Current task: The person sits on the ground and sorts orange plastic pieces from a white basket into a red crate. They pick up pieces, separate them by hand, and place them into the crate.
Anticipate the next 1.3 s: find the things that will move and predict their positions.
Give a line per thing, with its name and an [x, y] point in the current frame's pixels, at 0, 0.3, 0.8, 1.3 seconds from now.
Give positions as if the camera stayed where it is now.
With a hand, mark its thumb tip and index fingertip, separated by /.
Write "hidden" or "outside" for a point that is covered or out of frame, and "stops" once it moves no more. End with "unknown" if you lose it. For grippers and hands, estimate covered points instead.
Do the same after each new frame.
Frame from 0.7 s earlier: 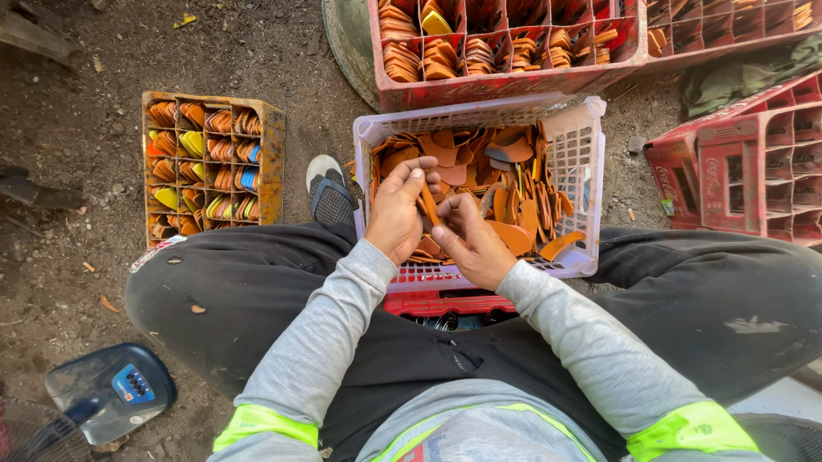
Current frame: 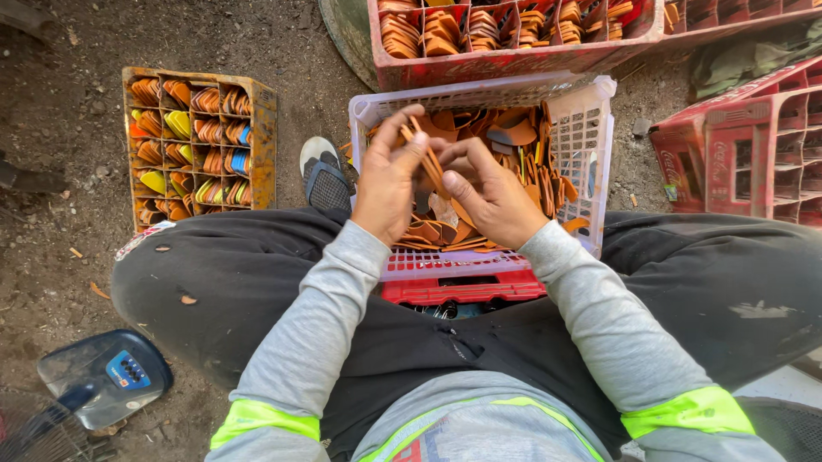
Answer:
stack of flat orange plastic pieces: [425, 154] [388, 152] [423, 182] [446, 191]
left hand: [419, 132]/[420, 108] [378, 123]/[380, 103] [435, 175]/[447, 159] [452, 170]/[462, 150]
right hand: [450, 178]/[450, 167] [472, 227]/[482, 205] [477, 211]/[462, 199] [461, 191]/[473, 181]

